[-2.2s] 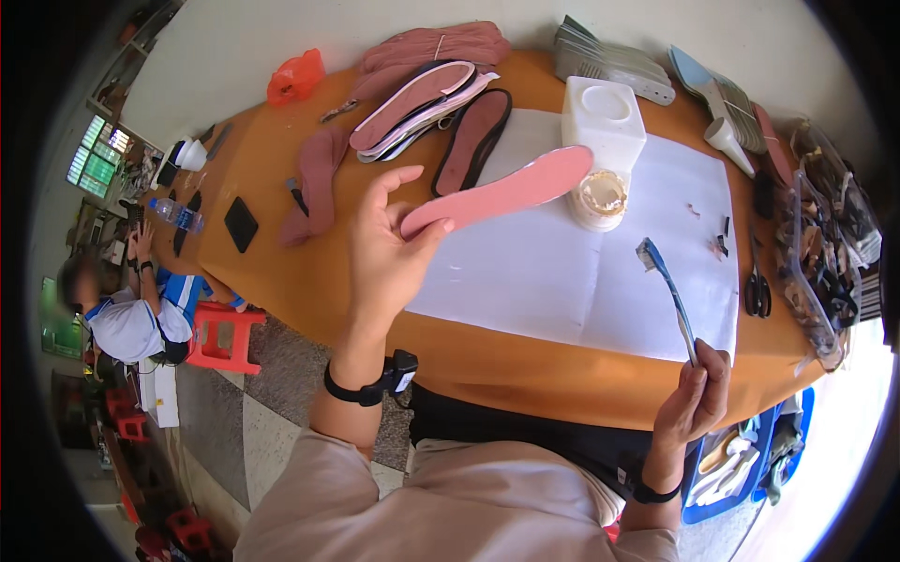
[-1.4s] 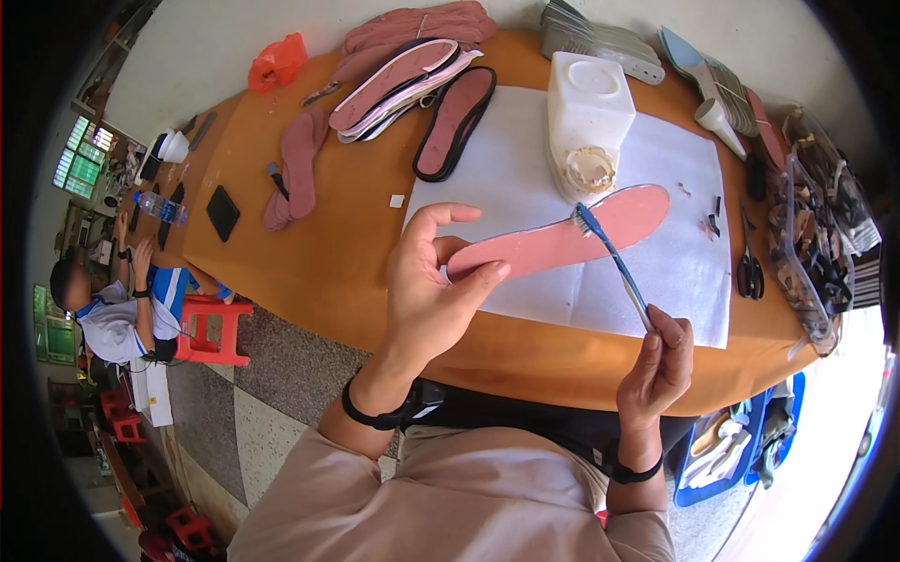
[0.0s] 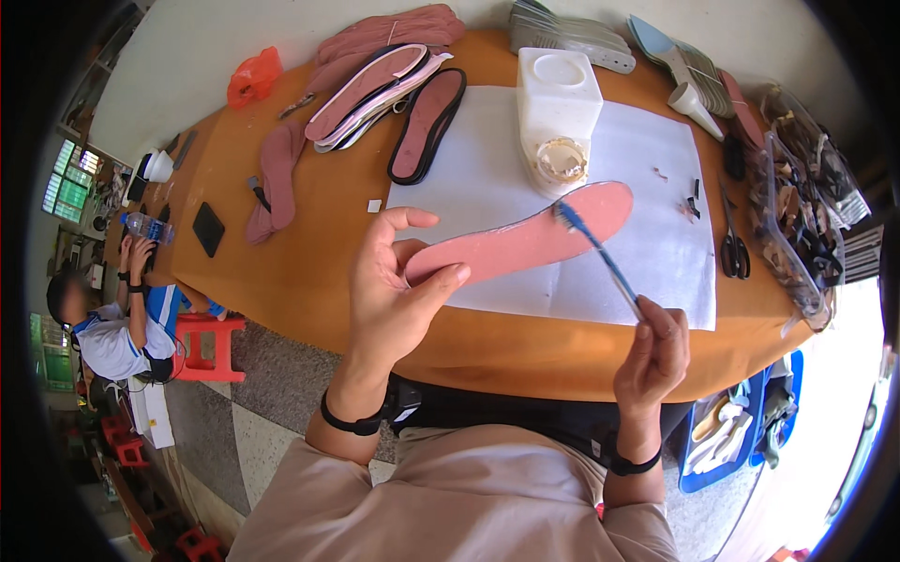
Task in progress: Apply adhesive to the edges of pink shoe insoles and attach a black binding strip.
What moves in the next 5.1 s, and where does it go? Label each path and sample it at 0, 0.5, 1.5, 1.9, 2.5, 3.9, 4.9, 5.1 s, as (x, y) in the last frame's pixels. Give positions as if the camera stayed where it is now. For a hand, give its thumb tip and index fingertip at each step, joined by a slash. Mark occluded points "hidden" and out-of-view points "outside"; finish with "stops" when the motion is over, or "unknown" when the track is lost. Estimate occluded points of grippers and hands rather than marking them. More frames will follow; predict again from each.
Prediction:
pink insole: (523, 242) (428, 201) (427, 196) (422, 216) (459, 219) (517, 247) (517, 275) (517, 275)
blue toothbrush: (606, 259) (657, 267) (610, 185) (607, 176) (624, 186) (552, 288) (576, 278) (567, 282)
left hand: (460, 270)/(430, 216) (401, 179)/(364, 126) (429, 258)/(402, 198) (424, 277)/(397, 217) (445, 289)/(426, 220) (484, 309)/(474, 229) (477, 328)/(478, 254) (478, 331)/(479, 255)
right hand: (642, 318)/(643, 302) (684, 329)/(678, 314) (643, 207)/(643, 201) (641, 201)/(640, 198) (662, 224)/(659, 219) (613, 325)/(614, 309) (642, 318)/(635, 305) (628, 323)/(626, 309)

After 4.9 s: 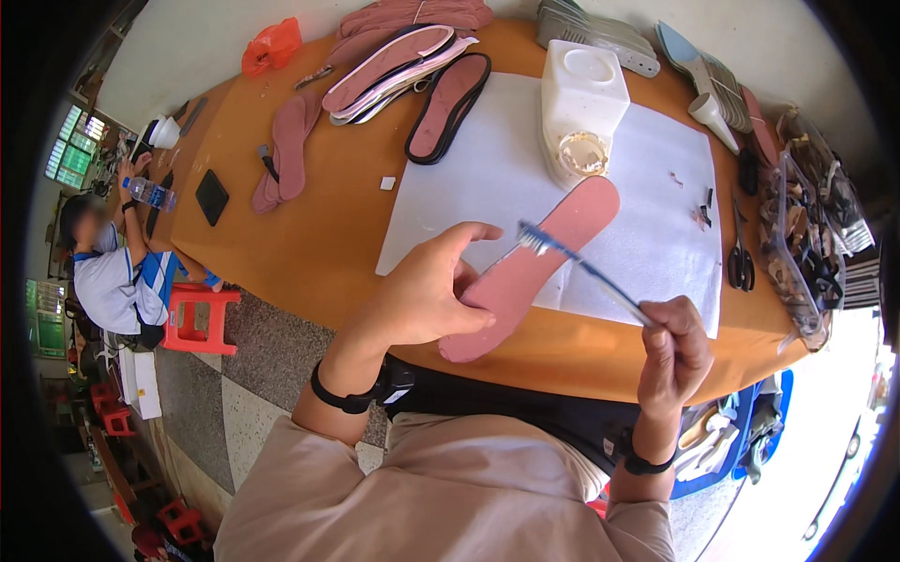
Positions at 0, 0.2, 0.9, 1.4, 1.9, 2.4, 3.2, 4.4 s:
pink insole: (532, 264) (531, 265) (534, 275) (514, 268) (519, 278) (539, 279) (526, 262) (495, 181)
blue toothbrush: (592, 273) (582, 276) (667, 239) (613, 296) (638, 272) (631, 251) (648, 261) (649, 180)
left hand: (488, 314)/(493, 240) (489, 317)/(494, 241) (482, 332)/(496, 252) (477, 344)/(512, 263) (477, 353)/(509, 273) (490, 341)/(495, 266) (495, 333)/(496, 258) (506, 240)/(500, 184)
right hand: (654, 318)/(647, 305) (639, 322)/(638, 307) (695, 306)/(695, 289) (661, 347)/(661, 331) (684, 326)/(680, 311) (668, 316)/(669, 301) (678, 324)/(680, 308) (679, 218)/(679, 206)

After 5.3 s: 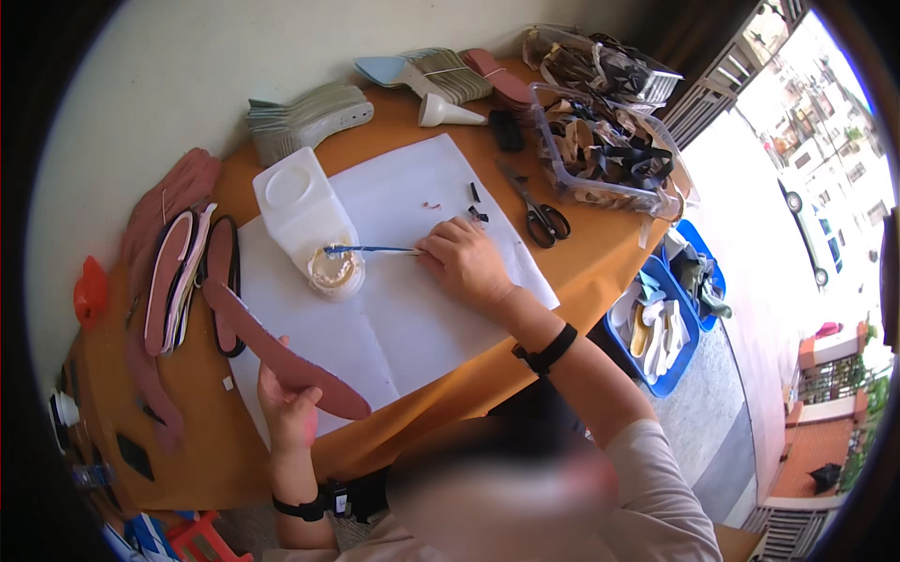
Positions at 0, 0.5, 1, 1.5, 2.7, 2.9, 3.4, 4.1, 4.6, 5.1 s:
right hand: (424, 258)/(425, 251) (421, 267)/(423, 254) (549, 187)/(548, 183) (587, 159)/(598, 154) (642, 130)/(650, 133) (635, 130)/(643, 131) (651, 75)/(651, 82) (623, 125)/(630, 109) (602, 125)/(607, 126) (682, 90)/(687, 97)

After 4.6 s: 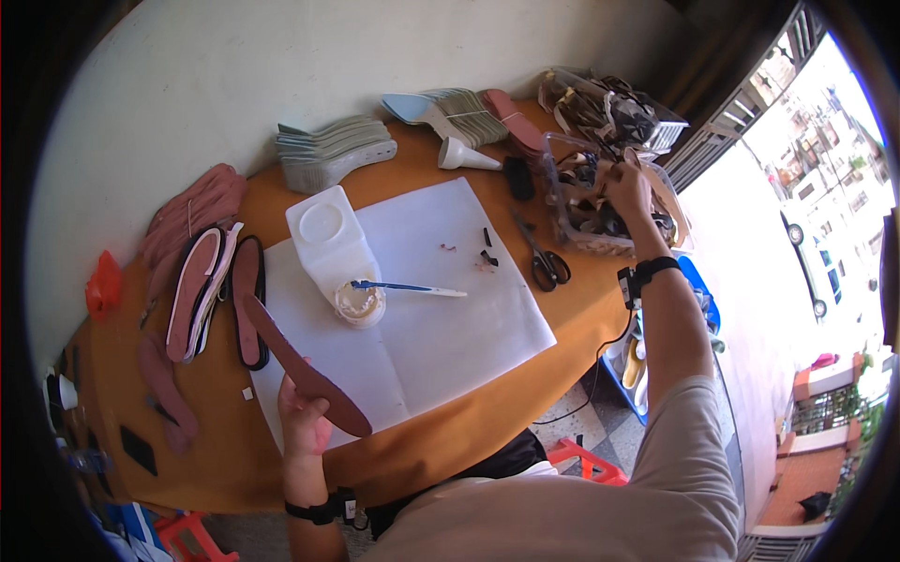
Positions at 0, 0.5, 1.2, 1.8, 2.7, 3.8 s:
tangle of tan and black strips: (605, 197) (617, 192) (606, 197) (610, 190) (618, 175) (623, 173)
right hand: (607, 174)/(612, 175) (685, 143)/(690, 149) (589, 168)/(591, 167) (557, 128)/(545, 150) (701, 90)/(656, 82) (680, 95)/(665, 82)

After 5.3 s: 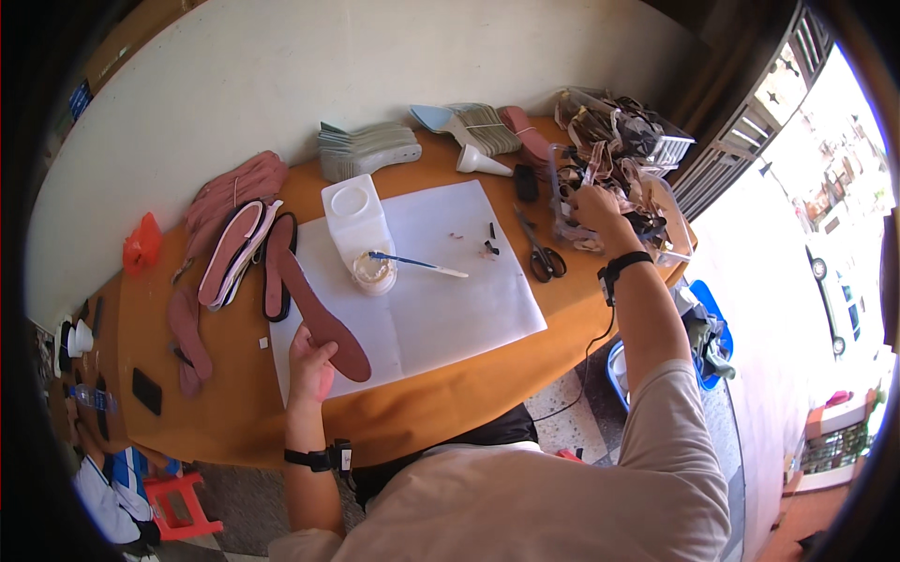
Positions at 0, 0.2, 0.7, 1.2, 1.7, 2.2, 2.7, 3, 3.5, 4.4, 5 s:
pink insole: (315, 315) (316, 315) (316, 316) (316, 316) (316, 315) (316, 316) (317, 317) (317, 318) (316, 283) (330, 270) (333, 283)
left hand: (335, 345)/(324, 314) (335, 346)/(324, 315) (337, 346)/(325, 315) (337, 345)/(326, 316) (334, 344)/(324, 315) (336, 345)/(326, 315) (335, 344)/(325, 315) (336, 344)/(325, 315) (304, 320)/(289, 283) (303, 300)/(297, 266) (310, 326)/(290, 272)
right hand: (576, 210)/(572, 205) (582, 186)/(584, 185) (651, 122)/(647, 118) (644, 166)/(640, 162) (600, 213)/(592, 207) (607, 196)/(602, 192) (629, 146)/(629, 143) (619, 184)/(623, 185) (612, 224)/(615, 222) (614, 221)/(616, 215) (622, 199)/(624, 195)

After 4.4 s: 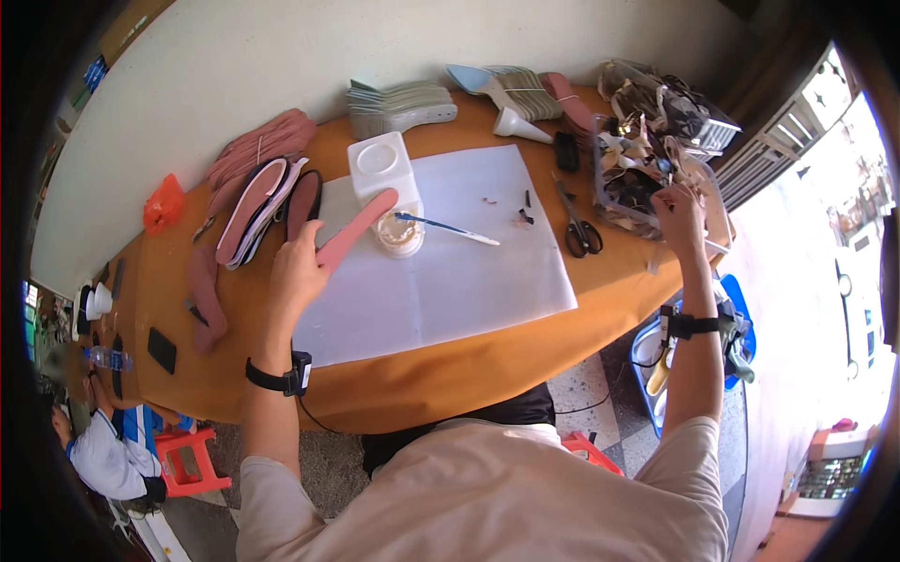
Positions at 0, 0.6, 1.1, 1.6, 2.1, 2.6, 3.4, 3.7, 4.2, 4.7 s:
long black binding strip: hidden (663, 168) (713, 141) (556, 266) (505, 302) (518, 260) (503, 328) (475, 335) (466, 323) (453, 332)
short black fabric scrap: hidden hidden hidden hidden hidden hidden hidden hidden (492, 313) (466, 337)
tangle of tan and black strips: (647, 176) (644, 175) (657, 171) (664, 185) (664, 185) (658, 182) (642, 189) stops
left hand: (324, 260)/(319, 225) (329, 287)/(311, 231) (360, 300)/(341, 235) (489, 331)/(497, 264) (464, 311)/(466, 312) (467, 305)/(471, 315) (486, 358)/(484, 314) (470, 347)/(468, 343) (450, 328)/(452, 333) (457, 326)/(457, 331)
right hand: (656, 201)/(658, 196) (666, 179)/(668, 176) (740, 142)/(743, 137) (491, 311)/(490, 299) (503, 312)/(509, 296) (641, 158)/(636, 154) (500, 325)/(496, 304) (474, 346)/(469, 322) (473, 344)/(476, 305) (463, 345)/(470, 319)

